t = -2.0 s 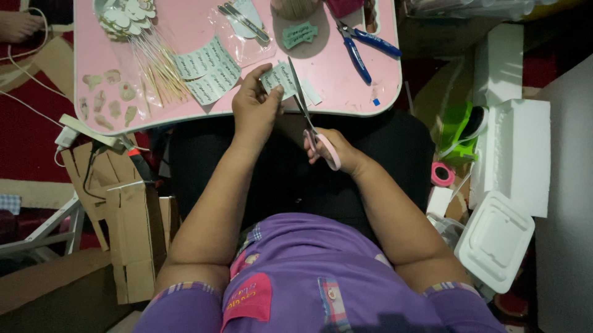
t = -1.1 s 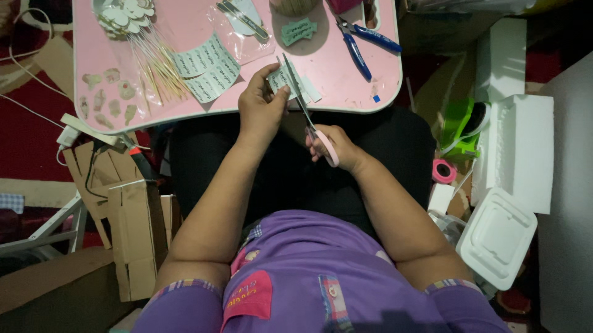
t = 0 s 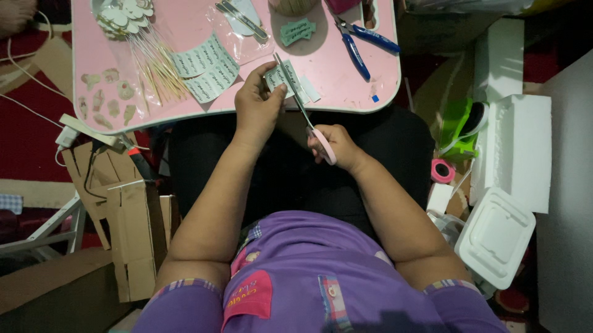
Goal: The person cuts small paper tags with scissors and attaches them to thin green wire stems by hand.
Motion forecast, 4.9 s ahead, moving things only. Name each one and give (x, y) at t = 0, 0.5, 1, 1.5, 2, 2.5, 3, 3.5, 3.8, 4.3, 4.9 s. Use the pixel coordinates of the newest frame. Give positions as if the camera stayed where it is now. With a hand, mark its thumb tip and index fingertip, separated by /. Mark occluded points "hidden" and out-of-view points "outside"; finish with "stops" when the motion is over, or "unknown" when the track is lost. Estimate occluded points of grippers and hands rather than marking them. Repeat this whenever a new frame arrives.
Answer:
left hand: (281, 88)/(273, 66) (282, 87)/(274, 65) (277, 86)/(269, 65) (276, 87)/(265, 66) (270, 84)/(263, 61) (274, 85)/(259, 62) (284, 90)/(273, 73) stops

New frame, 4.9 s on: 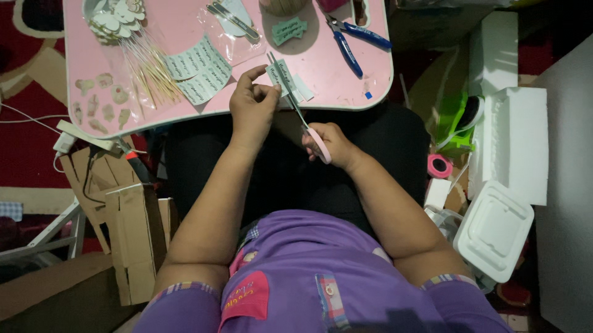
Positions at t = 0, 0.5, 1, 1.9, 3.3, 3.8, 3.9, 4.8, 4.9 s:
pink-handled scissors: (302, 118) (302, 118) (301, 117) (313, 116) (336, 106) (332, 106) stops
small printed paper piece: (279, 77) (277, 76) (274, 77) (269, 72) (272, 84) (270, 85) stops
left hand: (276, 88)/(267, 69) (276, 88)/(265, 69) (275, 87)/(265, 69) (270, 82)/(259, 59) (266, 87)/(269, 77) (258, 92)/(267, 90) (259, 90)/(266, 88) (265, 85)/(263, 82) (265, 85)/(262, 80)
right hand: (299, 141)/(306, 147) (298, 140)/(308, 149) (297, 139)/(308, 148) (309, 130)/(310, 137) (323, 125)/(325, 128) (320, 125)/(321, 130) stops

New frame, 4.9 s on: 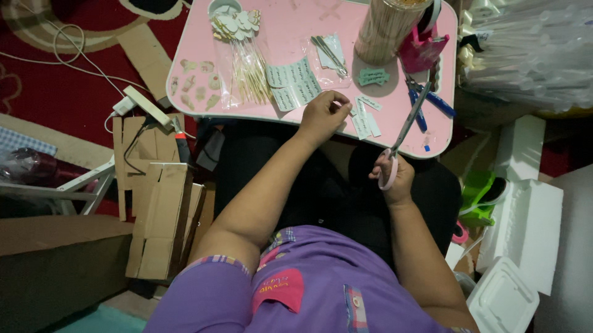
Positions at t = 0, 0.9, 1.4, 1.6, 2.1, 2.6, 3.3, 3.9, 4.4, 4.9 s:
pink-handled scissors: (397, 143) (398, 144) (397, 147) (396, 147) (434, 136) (430, 125) (426, 105) stops
left hand: (350, 107)/(347, 103) (346, 102)/(347, 104) (345, 101)/(348, 102) (344, 101)/(346, 100) (341, 97)/(345, 98) (344, 101)/(346, 98) (359, 136)/(362, 135) (357, 149)/(361, 145) (341, 137)/(346, 133) (355, 146)/(356, 125)
right hand: (382, 158)/(376, 161) (381, 158)/(378, 162) (378, 158)/(376, 163) (376, 159)/(375, 165) (426, 163)/(437, 167) (419, 146)/(442, 143) (362, 152)/(367, 141) (362, 146)/(363, 146) (414, 118)/(420, 130) (373, 146)/(385, 123)

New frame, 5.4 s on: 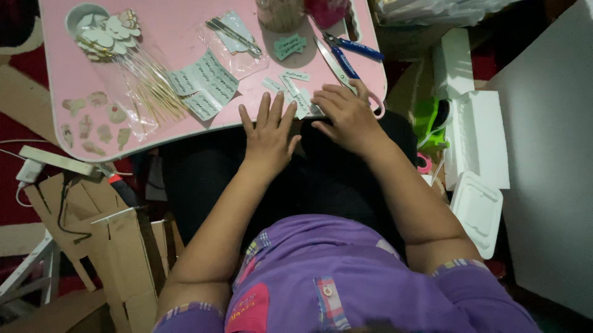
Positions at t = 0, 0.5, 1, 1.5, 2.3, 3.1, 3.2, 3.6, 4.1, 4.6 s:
right hand: (310, 120)/(312, 103) (312, 115)/(309, 103) (330, 96)/(326, 90) (324, 100)/(331, 83) (322, 97)/(319, 92) (329, 94)/(328, 77) (332, 85)/(330, 68) (302, 135)/(308, 88) (304, 101)/(300, 88) (313, 92)/(316, 68)

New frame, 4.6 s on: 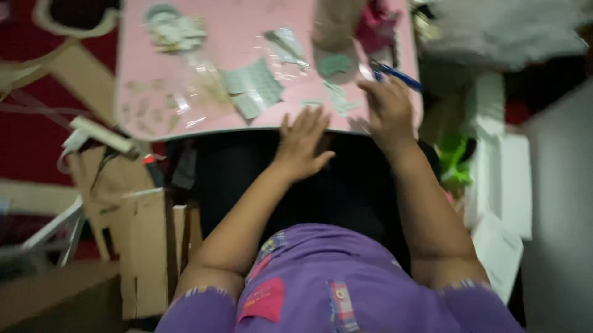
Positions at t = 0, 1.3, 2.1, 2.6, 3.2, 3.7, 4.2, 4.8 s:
left hand: (332, 156)/(329, 117) (332, 135)/(332, 132) (332, 151)/(350, 131) (323, 144)/(350, 134) (324, 143)/(350, 139) (335, 154)/(343, 142) (280, 121)/(272, 109) (248, 111)/(233, 96)
right hand: (353, 104)/(359, 82) (335, 153)/(350, 117) (349, 139)/(354, 136) (360, 137)/(366, 138) (351, 142)/(359, 140) (423, 119)/(412, 118) (449, 113)/(483, 98) (383, 133)/(405, 124)

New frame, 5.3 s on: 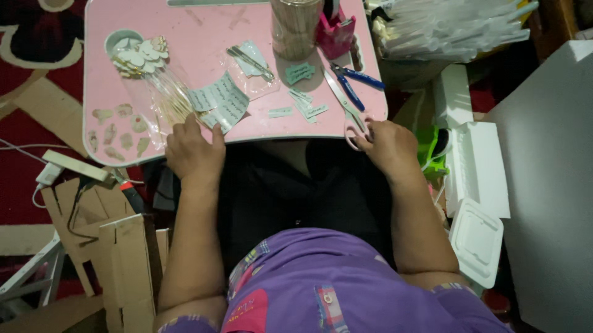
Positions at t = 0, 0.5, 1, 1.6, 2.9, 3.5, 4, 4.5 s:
pink-handled scissors: (350, 111) (350, 113) (352, 116) (340, 142) (323, 150) (321, 159) stops
long printed paper tag sheet: (225, 111) (227, 110) (233, 108) (271, 100) (274, 101) (293, 122) (295, 126) (294, 127)
left hand: (219, 129)/(192, 116) (221, 128)/(198, 109) (214, 120)/(209, 107) (248, 109)/(245, 98) (250, 113)/(246, 97) (268, 131)/(268, 115) (272, 134)/(271, 118) (273, 137)/(271, 119)
right hand: (355, 141)/(368, 133) (356, 143)/(368, 131) (360, 146)/(365, 134) (333, 176)/(335, 155) (320, 175)/(320, 170) (320, 177)/(316, 177) (327, 176)/(315, 178) (329, 171)/(312, 178)

